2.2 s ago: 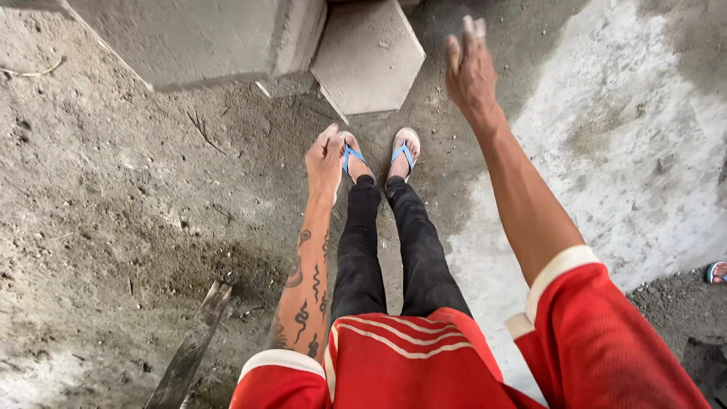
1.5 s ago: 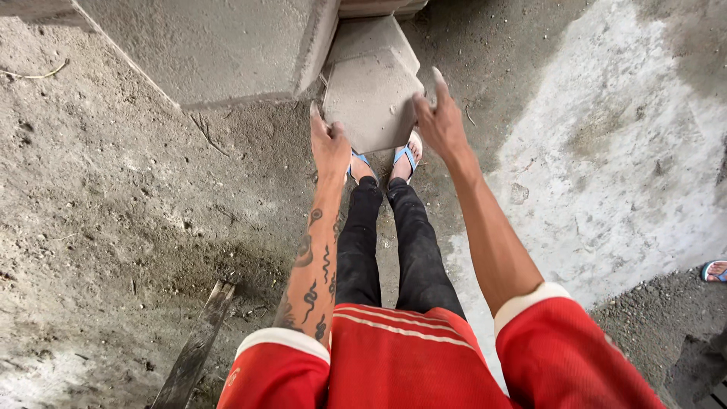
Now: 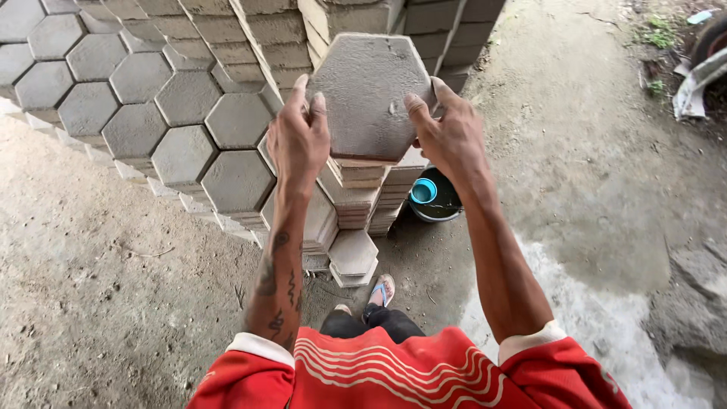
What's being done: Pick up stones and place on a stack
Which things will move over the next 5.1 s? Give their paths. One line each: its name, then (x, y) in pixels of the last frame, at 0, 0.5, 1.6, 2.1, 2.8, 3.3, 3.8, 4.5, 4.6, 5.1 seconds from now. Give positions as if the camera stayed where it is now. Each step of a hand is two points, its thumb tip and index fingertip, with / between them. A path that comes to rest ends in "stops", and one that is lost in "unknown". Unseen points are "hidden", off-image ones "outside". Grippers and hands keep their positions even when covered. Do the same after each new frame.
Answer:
hexagonal concrete paver: (369, 97) (374, 75) (362, 51) (359, 68) (365, 106) (362, 122) (363, 102) (364, 72) stops
left hand: (317, 95)/(303, 74) (356, 151)/(342, 98) (354, 116)/(298, 50) (343, 122)/(291, 57) (360, 141)/(306, 99) (352, 144)/(316, 122) (342, 161)/(354, 163) (355, 168)/(348, 177) (353, 169)/(347, 181) (355, 178)/(337, 168)
right hand: (411, 95)/(425, 81) (378, 150)/(425, 94) (383, 118)/(434, 39) (375, 120)/(424, 53) (374, 139)/(422, 96) (381, 139)/(411, 115) (400, 151)/(392, 160) (380, 169)/(388, 177) (383, 169)/(385, 179) (382, 171)/(391, 161)

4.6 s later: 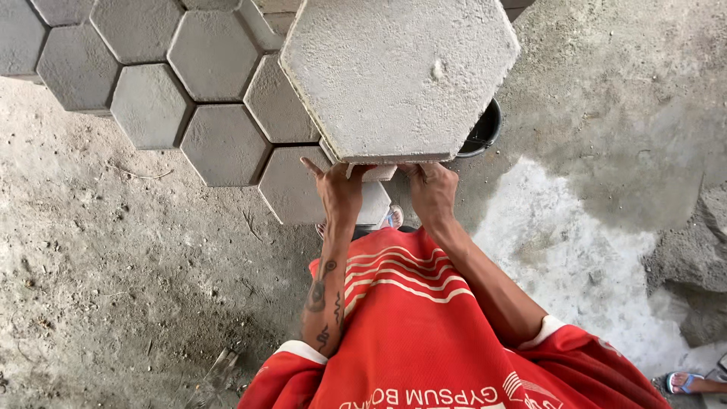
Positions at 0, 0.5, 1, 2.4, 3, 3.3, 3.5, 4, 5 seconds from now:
hexagonal concrete paver: (374, 202) (374, 202) (374, 202) (357, 227) (370, 287) (378, 304) (390, 238) (390, 147) (421, 46)
left hand: (368, 159)/(360, 173) (371, 183)/(347, 160) (352, 273)/(352, 266) (338, 233)/(333, 218) (337, 290)/(333, 273) (307, 305)/(298, 278) (284, 267)/(265, 226) (272, 194)/(241, 137) (385, 166)/(342, 98)
right hand: (407, 163)/(409, 176) (407, 179)/(420, 163) (392, 255)/(393, 257) (373, 230)/(383, 221) (403, 291)/(411, 268) (442, 337)/(463, 304) (485, 319)/(532, 272) (511, 211)/(567, 137) (443, 170)/(495, 110)

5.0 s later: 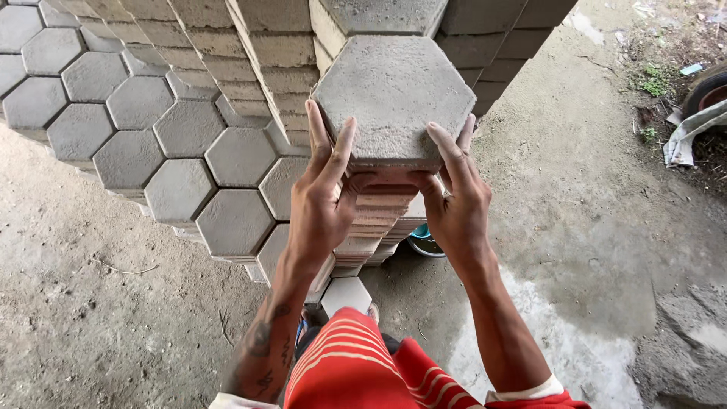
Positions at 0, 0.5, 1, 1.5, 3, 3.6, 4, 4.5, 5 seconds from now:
hexagonal concrete paver: (393, 100) (394, 123) (398, 142) hidden hidden hidden hidden hidden hidden
hexagonal concrete paver: (274, 252) (274, 252) (274, 252) (274, 252) (270, 256) (276, 280) (290, 280) (280, 279) (276, 195)
left hand: (373, 175)/(351, 121) (322, 148)/(304, 94) (321, 142)/(312, 105) (292, 175)/(289, 195) (222, 253)/(239, 252) (276, 265)/(292, 258) (303, 256)/(317, 246) (289, 261)/(298, 245) (263, 166)/(268, 157)
right hand: (410, 175)/(434, 130) (491, 146)/(502, 114) (472, 139)/(452, 115) (450, 197)/(455, 174) (310, 275)/(301, 283) (274, 310)/(276, 304) (274, 306)/(284, 315) (265, 295)/(275, 320) (263, 196)/(284, 218)

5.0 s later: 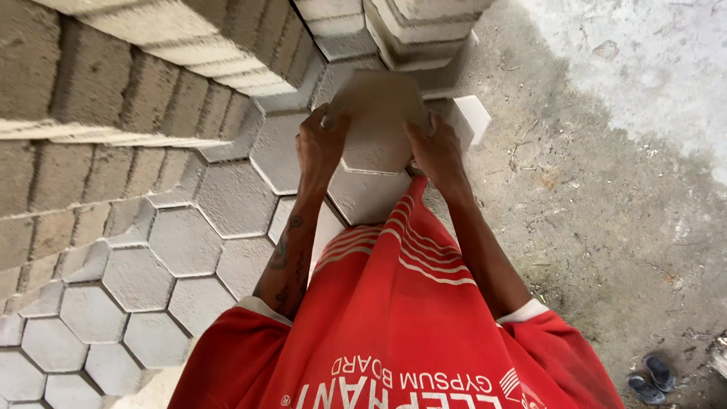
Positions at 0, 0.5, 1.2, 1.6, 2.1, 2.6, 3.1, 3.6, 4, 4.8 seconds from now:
hexagonal concrete paver: (381, 119) (341, 97) (340, 65) (341, 69) (340, 65) (335, 76) (335, 76) (335, 76) (335, 76) hidden
hexagonal concrete paver: hidden (434, 117) (434, 117) (434, 117) (434, 117) (433, 134) (447, 156) (458, 157) (463, 140) (327, 77)
left hand: (351, 112)/(330, 107) (309, 110)/(286, 109) (308, 90)/(305, 108) (308, 88)/(303, 106) (340, 96)/(303, 96) (447, 159)/(437, 143) (428, 142)/(417, 124) (454, 137)/(434, 124) (437, 121)/(421, 113) (296, 108)/(268, 74)
right hand: (401, 121)/(424, 114) (372, 89)/(396, 85) (364, 67)/(369, 89) (372, 79)/(376, 102) (393, 86)/(388, 98) (458, 127)/(458, 132) (470, 174)/(477, 173) (477, 174)/(484, 178) (495, 158)/(506, 150) (355, 106)/(387, 56)

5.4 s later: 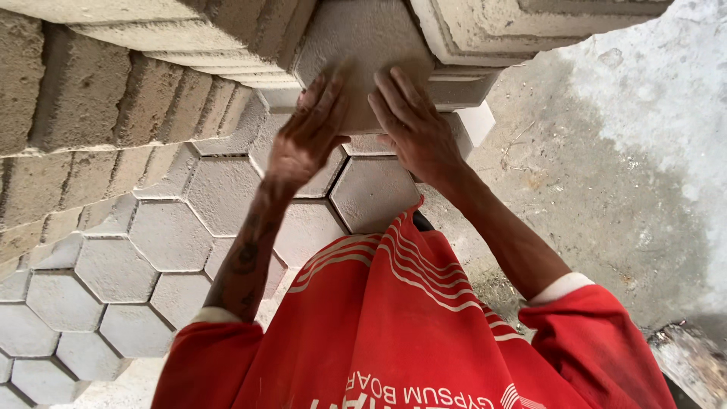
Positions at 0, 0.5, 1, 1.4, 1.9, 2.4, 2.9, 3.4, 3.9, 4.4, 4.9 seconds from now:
hexagonal concrete paver: (363, 62) (362, 70) (355, 72) (358, 94) hidden hidden hidden hidden hidden hidden hidden
hexagonal concrete paver: (457, 136) (457, 136) (457, 136) (457, 136) (457, 136) (431, 149) (441, 169) (446, 174) (461, 186) (495, 207) (390, 133)
left hand: (353, 129)/(343, 96) (348, 132)/(344, 105) (339, 138)/(298, 101) (339, 152)/(299, 122) (383, 251)/(382, 232) (439, 246)/(445, 235) (427, 208)/(413, 200) (452, 204)/(434, 204) (449, 200)/(425, 198) (463, 230)/(431, 215) (341, 168)/(315, 124)
right hand: (380, 130)/(371, 95) (378, 139)/(372, 104) (369, 141)/(369, 105) (387, 139)/(384, 115) (457, 207)/(449, 194) (468, 141)/(473, 131) (472, 181)/(472, 180) (465, 154)/(461, 140) (481, 171)/(481, 153) (556, 215)/(547, 177) (455, 168)/(466, 120)

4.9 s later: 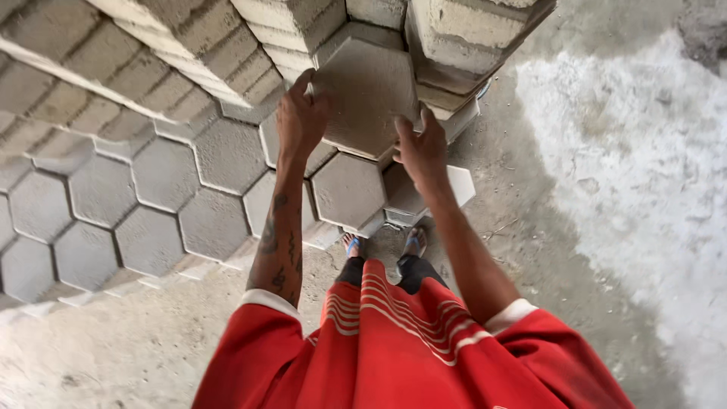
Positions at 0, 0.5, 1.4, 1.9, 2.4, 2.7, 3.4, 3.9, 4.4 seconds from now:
hexagonal concrete paver: (363, 97) (347, 101) (334, 51) (331, 78) hidden hidden hidden hidden hidden
hexagonal concrete paver: (402, 189) (402, 189) (402, 189) (402, 189) (402, 189) (402, 189) (407, 186) (415, 197) (414, 202)
left hand: (319, 99)/(312, 70) (340, 144)/(319, 115) (335, 103)/(337, 81) (332, 105)/(333, 86) (367, 204)/(372, 195) (410, 247)/(411, 243) (411, 233)/(407, 228) (401, 216)/(403, 224) (406, 225)/(384, 219)
right hand: (399, 117)/(419, 100) (361, 157)/(368, 126) (361, 115)/(356, 87) (357, 117)/(356, 89) (406, 197)/(399, 182) (451, 232)/(447, 229) (430, 190)/(434, 185) (447, 205)/(453, 199) (433, 193)/(427, 185)

